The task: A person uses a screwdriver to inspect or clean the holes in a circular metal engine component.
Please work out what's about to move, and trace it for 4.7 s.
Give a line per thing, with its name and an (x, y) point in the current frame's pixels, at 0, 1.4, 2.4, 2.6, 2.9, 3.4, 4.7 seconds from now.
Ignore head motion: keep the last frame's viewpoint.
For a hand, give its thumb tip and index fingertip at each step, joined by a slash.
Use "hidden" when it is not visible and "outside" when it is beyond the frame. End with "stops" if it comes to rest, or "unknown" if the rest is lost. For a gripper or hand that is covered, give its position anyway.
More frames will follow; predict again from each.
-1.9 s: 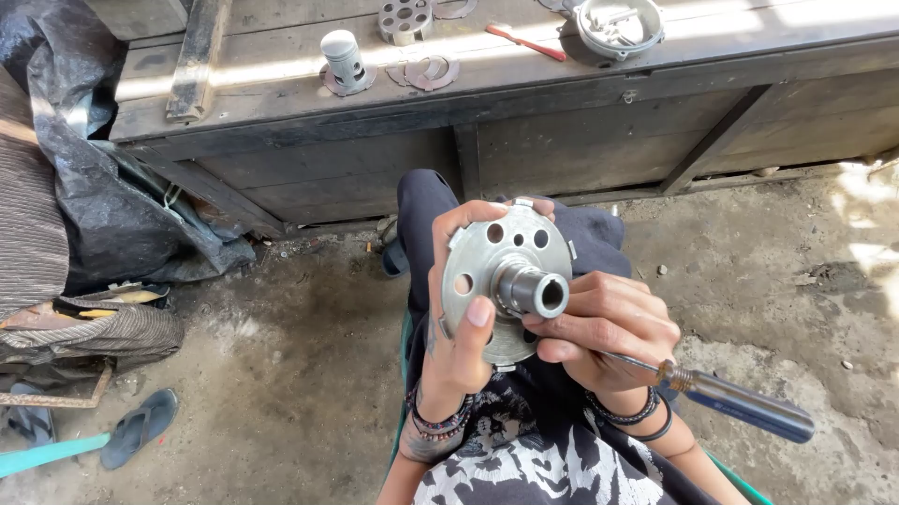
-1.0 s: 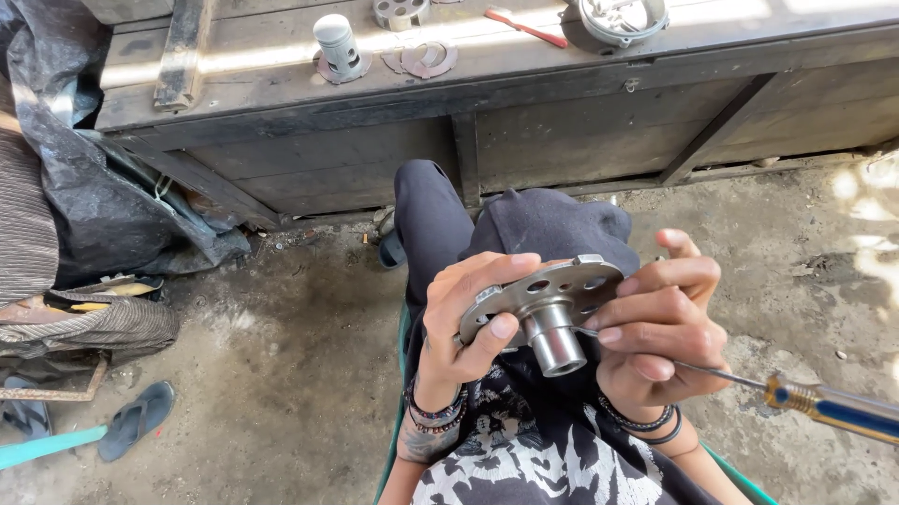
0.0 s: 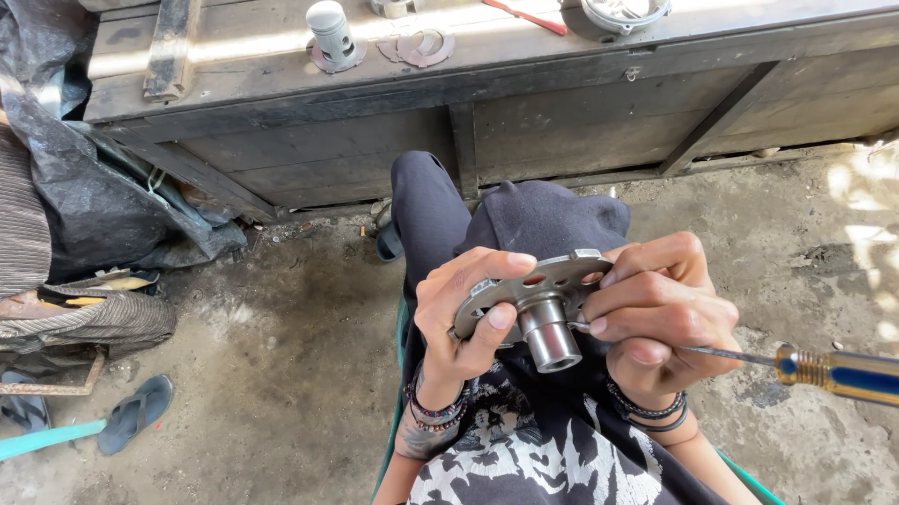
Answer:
screwdriver with blue and amber handle: (778, 363) (769, 360) (780, 335) (779, 362) (754, 380) (767, 371) (736, 337)
left hand: (505, 302)/(524, 267) (509, 307)/(530, 267) (500, 308)/(532, 256) (499, 305)/(527, 256) (495, 306)/(526, 255) (513, 311)/(538, 261) (490, 298)/(514, 245)
right hand: (650, 349)/(600, 329) (646, 360)/(594, 330) (666, 350)/(614, 326) (662, 364)/(607, 329) (625, 378)/(575, 334) (651, 369)/(588, 333) (607, 336)/(568, 305)

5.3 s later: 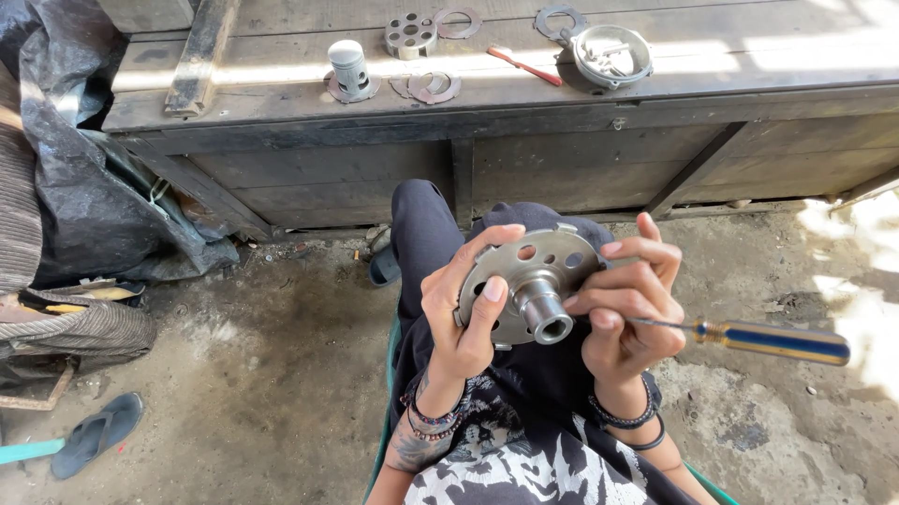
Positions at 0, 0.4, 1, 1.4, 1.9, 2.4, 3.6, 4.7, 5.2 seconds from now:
round metal clutch plate with holes and central hub: (531, 286) (523, 277) (523, 275) (526, 280) (522, 278) (524, 277) (498, 285) (521, 277) (521, 277)
screwdriver with blue and amber handle: (702, 331) (682, 315) (697, 294) (704, 300) (695, 290) (688, 312) (624, 385) (650, 368) (672, 362)
left hand: (499, 279)/(513, 236) (482, 269)/(498, 225) (478, 266)/(492, 216) (483, 274)/(496, 226) (478, 271)/(491, 225) (473, 272)/(487, 226) (447, 291)/(460, 242) (490, 297)/(495, 254) (491, 297)/(496, 252)
right hand: (593, 323)/(560, 305) (576, 314)/(552, 301) (594, 293)/(563, 285) (604, 292)/(567, 288) (593, 293)/(561, 291) (582, 308)/(561, 299) (539, 348)/(545, 343) (568, 343)/(609, 340) (580, 334)/(624, 342)

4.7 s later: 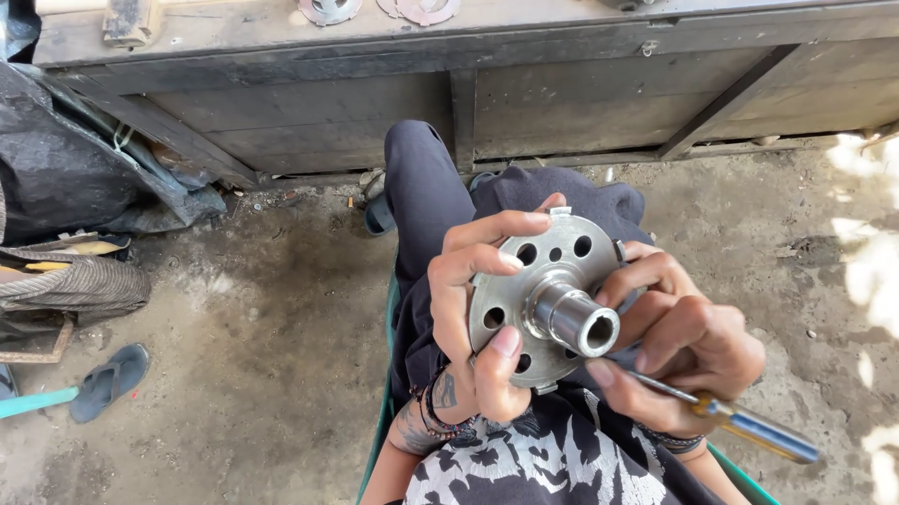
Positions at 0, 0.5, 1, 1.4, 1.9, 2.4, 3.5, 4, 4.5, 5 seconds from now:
round metal clutch plate with holes and central hub: (546, 299) (547, 299) (544, 298) (544, 297) (541, 295) (548, 295) (542, 316) (542, 307) (554, 318) (567, 313)
screwdriver with blue and amber handle: (702, 403) (730, 397) (706, 414) (701, 416) (722, 409) (725, 404) (757, 298) (845, 206) (718, 229) (794, 262)
left hand: (505, 325)/(511, 264) (506, 325)/(513, 262) (504, 325)/(507, 265) (503, 323)/(502, 267) (498, 321)/(504, 262) (503, 321)/(508, 262) (489, 330)/(505, 253) (487, 297)/(510, 205) (507, 308)/(537, 242) (540, 317)/(543, 264)
right hand: (596, 360)/(649, 362) (611, 349)/(667, 361) (596, 350)/(647, 376) (598, 352)/(644, 378) (609, 342)/(656, 370) (614, 334)/(658, 356) (780, 281)/(798, 235) (778, 164)/(857, 126) (738, 198)/(741, 178) (770, 225)/(747, 192)

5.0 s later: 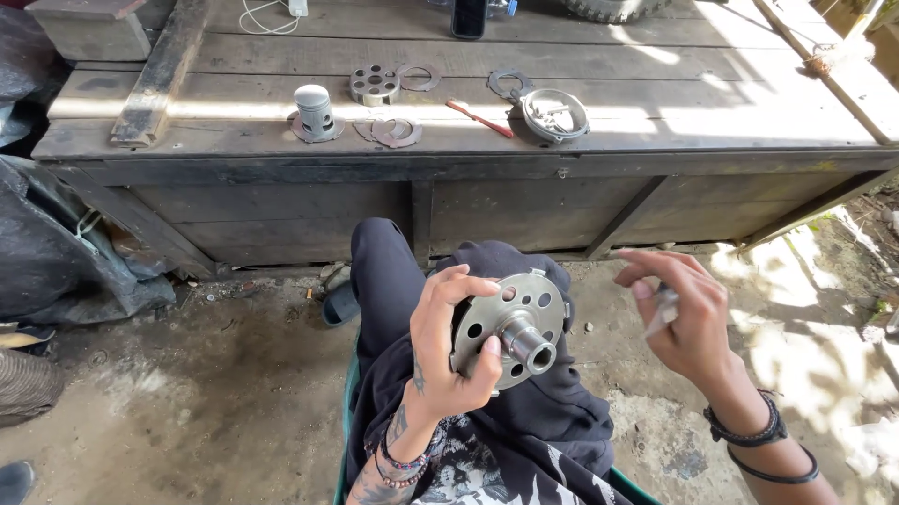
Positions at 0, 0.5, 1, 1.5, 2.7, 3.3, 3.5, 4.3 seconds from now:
round metal clutch plate with holes and central hub: (511, 330) (535, 355) (534, 354) (593, 330) (497, 321) (512, 336) (491, 338) (476, 320)
screwdriver with blue and amber handle: (664, 302) (701, 295) (612, 337) (716, 358) (725, 295) (730, 277) (607, 327) (568, 352)
left hand: (492, 335)/(492, 294) (507, 367)/(502, 341) (492, 354)/(491, 331) (559, 335)/(535, 265) (513, 343)/(504, 341) (512, 325)/(503, 337) (511, 325)/(500, 332) (496, 306)/(469, 292)
right hand: (646, 277)/(627, 255) (656, 265)/(637, 252) (616, 297)/(577, 280) (639, 318)/(624, 314) (634, 277)/(622, 238) (680, 261)/(646, 241) (605, 303)/(601, 307) (568, 351)/(564, 350)

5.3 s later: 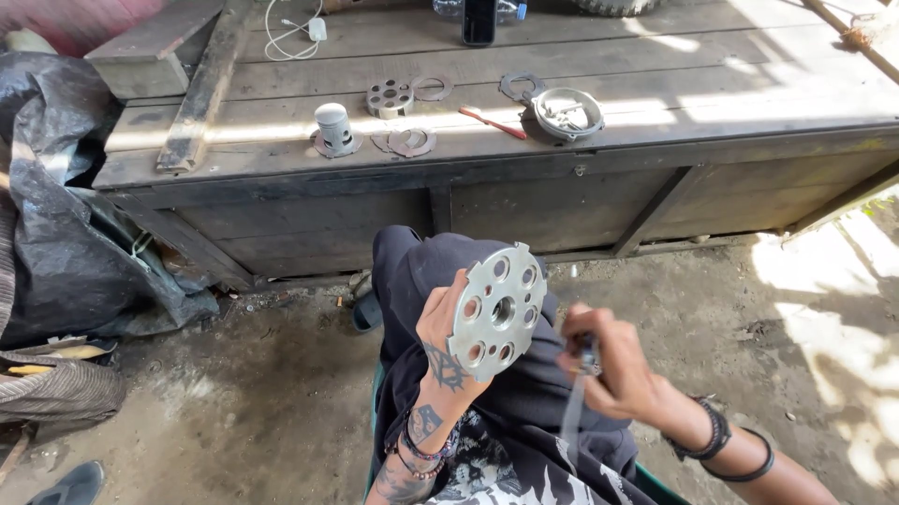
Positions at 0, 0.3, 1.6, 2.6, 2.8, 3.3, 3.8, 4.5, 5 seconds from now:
screwdriver with blue and amber handle: (584, 369) (575, 293) (571, 279) (623, 306) (629, 310) (700, 346) (652, 349) (658, 391) (658, 407)
left hand: (487, 310)/(484, 294) (494, 293)/(497, 315) (494, 301)/(511, 312) (498, 314)/(500, 310) (493, 312)/(496, 321) (491, 312)/(496, 325) (501, 316)/(499, 304) (493, 308)/(489, 297) (455, 305)/(451, 300)
right hand: (572, 346)/(571, 343) (591, 296)/(588, 288) (563, 292)/(562, 291) (644, 324)/(637, 307) (652, 334)/(649, 308) (740, 383)/(735, 339) (707, 376)/(712, 349) (701, 424)/(705, 396) (697, 438)/(694, 408)

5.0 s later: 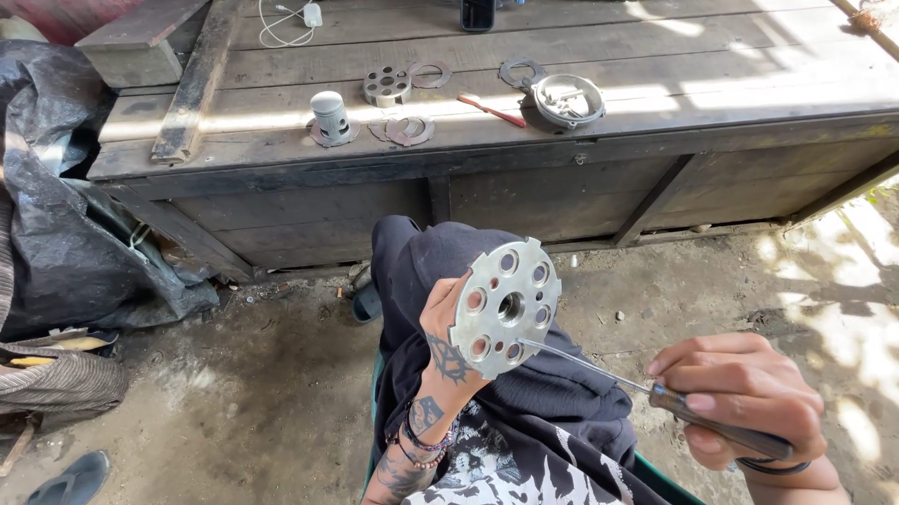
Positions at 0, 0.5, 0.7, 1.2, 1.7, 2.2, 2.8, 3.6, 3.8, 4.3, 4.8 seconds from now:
screwdriver with blue and amber handle: (656, 394) (631, 394) (631, 392) (660, 412) (657, 384) (627, 369) (627, 376) (614, 397) (599, 392) (624, 403) (608, 391)
left hand: (454, 294)/(451, 289) (443, 301)/(437, 297) (440, 312)/(433, 308) (472, 307)/(460, 304) (518, 297)/(499, 298) (498, 294)/(506, 307) stops
right hand: (695, 425)/(693, 395) (674, 427)/(670, 398) (676, 425)/(676, 399) (706, 456)/(701, 420) (706, 423)/(716, 395) (661, 402)/(671, 380) (662, 409)/(624, 367) (628, 439)/(610, 403) (615, 431)/(599, 399) (646, 440)/(620, 409) (630, 430)/(607, 399)

